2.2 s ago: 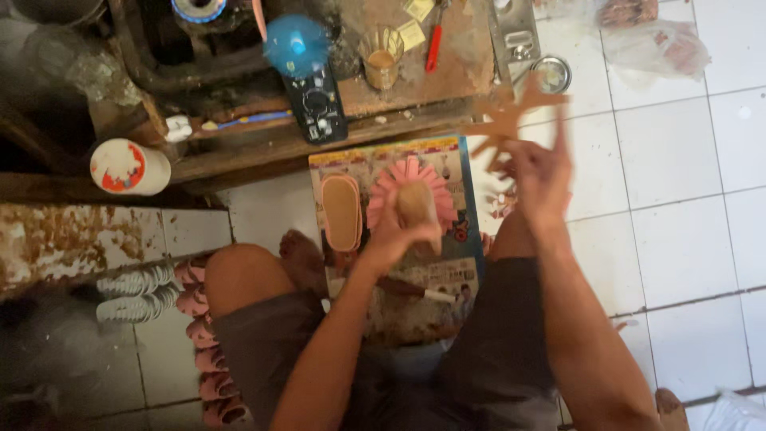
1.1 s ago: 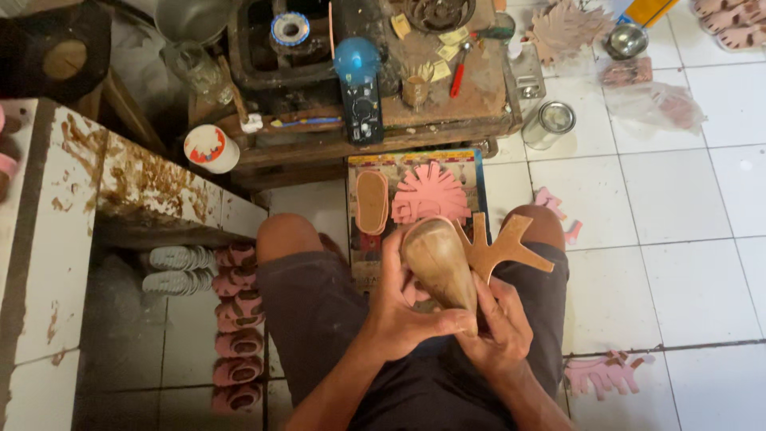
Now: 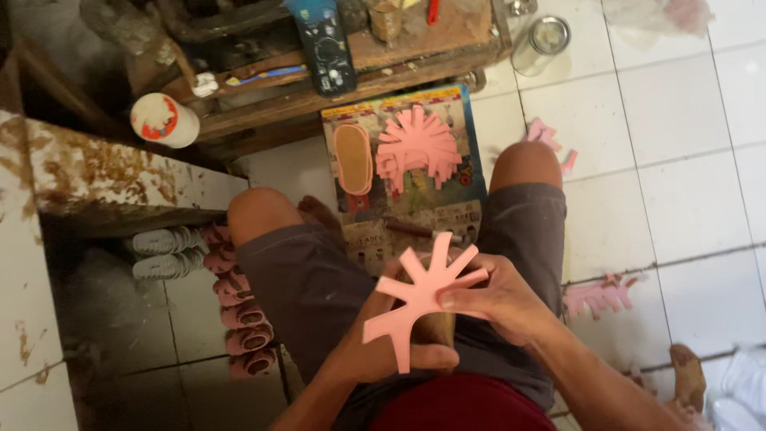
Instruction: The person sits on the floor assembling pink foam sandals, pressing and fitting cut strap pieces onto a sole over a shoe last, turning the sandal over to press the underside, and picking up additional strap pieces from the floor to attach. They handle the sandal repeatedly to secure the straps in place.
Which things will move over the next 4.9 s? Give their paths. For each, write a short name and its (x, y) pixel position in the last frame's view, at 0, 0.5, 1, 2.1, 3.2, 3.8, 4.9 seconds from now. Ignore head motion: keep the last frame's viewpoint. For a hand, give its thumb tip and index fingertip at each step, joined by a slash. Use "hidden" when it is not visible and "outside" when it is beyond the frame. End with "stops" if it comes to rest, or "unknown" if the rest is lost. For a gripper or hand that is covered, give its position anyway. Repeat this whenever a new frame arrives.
wooden shoe last with tan insole: (433, 321) (441, 394) (450, 418) (441, 425) (442, 426) outside outside
pink fan-shaped sandal upper: (423, 295) (433, 370) (439, 397) (434, 398) (437, 397) (421, 425) outside
left hand: (452, 357)/(456, 261) outside/(381, 349) outside/(388, 392) (432, 413)/(429, 382) (437, 416)/(433, 377) outside/(405, 388) outside/(388, 403)
right hand: (444, 297)/(435, 262) (452, 379)/(426, 343) (456, 405)/(435, 365) (450, 418)/(430, 388) (452, 417)/(431, 386) outside/(445, 412) (441, 430)/(432, 422)

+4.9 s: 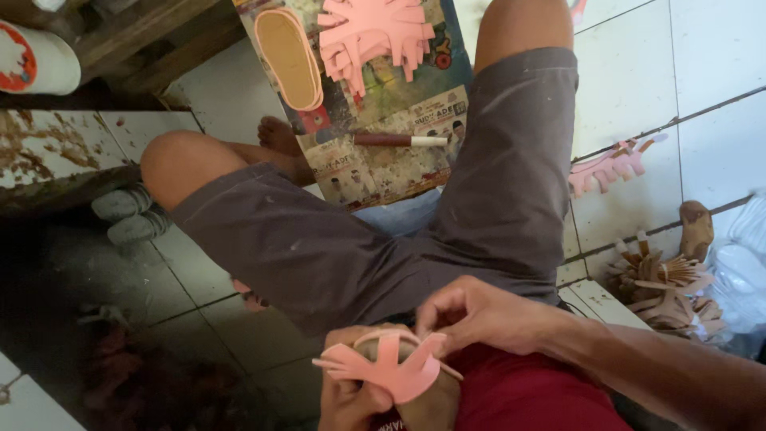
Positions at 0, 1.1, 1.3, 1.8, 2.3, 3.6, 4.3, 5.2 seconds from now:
wooden shoe last with tan insole: (413, 385) (450, 361) (477, 357) (475, 337) (419, 310) (491, 347) (441, 346) (440, 376)
pink fan-shaped sandal upper: (393, 371) (445, 331) (483, 329) (473, 305) (408, 276) (487, 334) (437, 324) (446, 351)
left hand: (388, 388)/(380, 331) (433, 364)/(432, 295) (455, 354)/(442, 328) (418, 308)/(431, 307) (373, 281)/(393, 264) (436, 328)/(447, 321) (422, 346)/(404, 271) (429, 362)/(411, 302)
right hand: (436, 352)/(427, 343) (460, 350)/(450, 327) (500, 345)/(470, 306) (499, 308)/(461, 264) (413, 288)/(394, 254) (533, 330)/(487, 302) (454, 347)/(428, 251) (433, 300)/(453, 305)

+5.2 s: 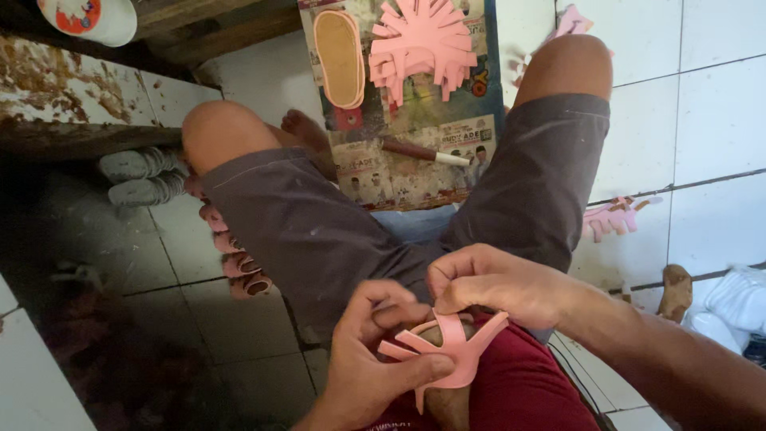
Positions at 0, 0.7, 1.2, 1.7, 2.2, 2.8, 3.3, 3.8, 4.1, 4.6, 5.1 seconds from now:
wooden shoe last with tan insole: (445, 377) (439, 371) (442, 376) (444, 409) (442, 372) (416, 375) (429, 390) (431, 371) (432, 373) (468, 417) (461, 374)
pink fan-shaped sandal upper: (452, 354) (444, 352) (451, 367) (457, 404) (452, 364) (409, 362) (424, 380) (428, 355) (429, 357) (481, 412) (457, 357)
left hand: (437, 361)/(424, 302) (432, 357)/(430, 316) (447, 377)/(439, 333) (432, 406)/(443, 381) (433, 366)/(426, 331) (383, 365)/(384, 323) (400, 400)/(403, 345) (414, 355)/(414, 318) (416, 365)/(416, 322) (455, 403)/(463, 369) (427, 350)/(423, 339)
right hand: (444, 305)/(463, 313) (449, 319)/(443, 299) (478, 358)/(458, 332) (487, 403)/(464, 379) (492, 321)/(448, 316) (432, 319)/(429, 322) (437, 344)/(360, 293) (461, 329)/(449, 309) (445, 312)/(446, 313) (486, 382)/(387, 303) (480, 358)/(458, 308)

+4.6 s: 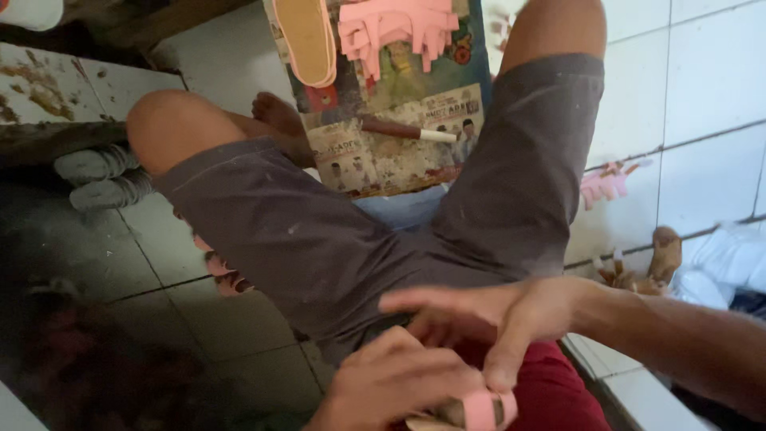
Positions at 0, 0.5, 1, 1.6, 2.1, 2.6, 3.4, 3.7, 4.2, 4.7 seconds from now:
wooden shoe last with tan insole: (469, 414) (461, 366) (477, 380) (462, 378) (462, 392) (428, 234) (408, 194) (415, 186) (394, 187) (387, 137)
pink fan-shaped sandal upper: (483, 411) (454, 349) (470, 375) (450, 373) (463, 383) (420, 205) (401, 165) (407, 157) (368, 159) (399, 118)
left hand: (454, 400)/(462, 364) (422, 344)/(417, 332) (436, 358)/(488, 270) (418, 353)/(428, 360) (445, 359)/(483, 349) (375, 200)/(404, 168) (359, 145)/(386, 122) (382, 202)/(384, 141) (387, 179)/(363, 131) (403, 145)/(373, 108)
right hand: (488, 383)/(374, 299) (478, 348)/(452, 296) (508, 378)/(470, 325) (486, 376)/(450, 253) (496, 405)/(443, 282) (452, 215)/(421, 215) (462, 198)/(423, 152) (446, 192)/(423, 147) (419, 245)/(416, 189) (608, 106)/(606, 94)

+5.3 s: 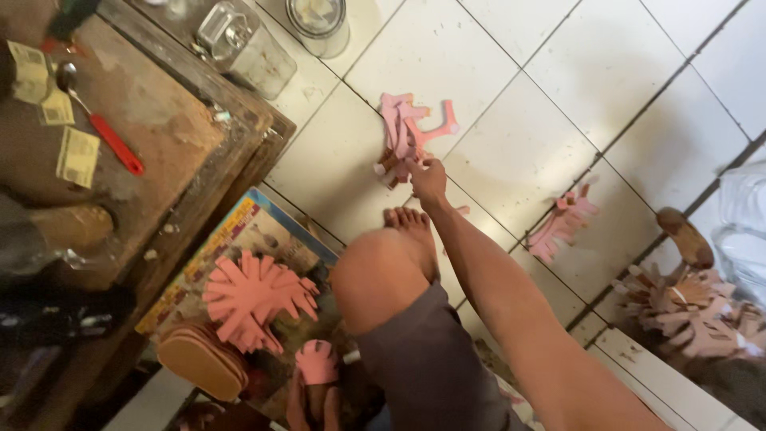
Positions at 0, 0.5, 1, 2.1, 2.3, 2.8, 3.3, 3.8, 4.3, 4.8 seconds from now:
wooden shoe last with tan insole: (318, 381) (325, 370) (325, 371) (317, 358) (317, 358) (317, 358) (317, 358) (317, 358) (317, 358) (316, 350)
pink fan-shaped sandal upper: (316, 362) (326, 351) (326, 352) (314, 340) stops
pink ruffled ankle strap: (426, 135) (426, 135) (424, 138) outside outside outside outside outside outside (384, 367)
left hand: (328, 376)/(294, 355) (337, 372)/(304, 353) (335, 368)/(303, 349) outside/(303, 417) outside outside outside outside outside (336, 350)/(290, 335)
right hand: (400, 146)/(415, 151) (406, 139)/(413, 152) (400, 135)/(401, 142) outside outside outside/(346, 430) outside outside outside outside/(387, 430)

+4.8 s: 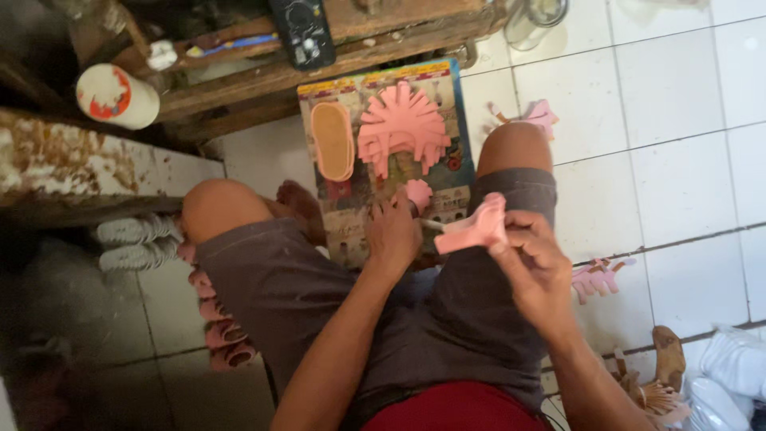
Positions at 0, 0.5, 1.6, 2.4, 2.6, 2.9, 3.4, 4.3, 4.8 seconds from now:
wooden shoe last with tan insole: (407, 206) (399, 202) (409, 239) (389, 270) (388, 271) (388, 267) (389, 283) (404, 220) (427, 194)
pink fan-shaped sandal upper: (416, 194) (380, 174) (381, 225) (356, 259) (354, 261) (354, 259) (357, 271) (381, 200) (420, 164)
pink ruffled ankle strap: (481, 226) (481, 244) (431, 246) (410, 268) (407, 267) (403, 265) (410, 279) (427, 239) (442, 219)
left hand: (414, 220)/(398, 181) (374, 192)/(383, 166) (422, 248)/(414, 220) (395, 297)/(375, 255) (385, 290)/(384, 265) (382, 274)/(375, 245) (400, 310)/(365, 259) (419, 267)/(378, 241) (431, 243)/(411, 235)
right hand: (496, 244)/(492, 240) (490, 263)/(499, 252) (436, 279)/(440, 237) (414, 311)/(427, 267) (410, 308)/(423, 263) (410, 300)/(421, 257) (407, 323)/(427, 278) (448, 237)/(438, 222) (467, 235)/(453, 227)

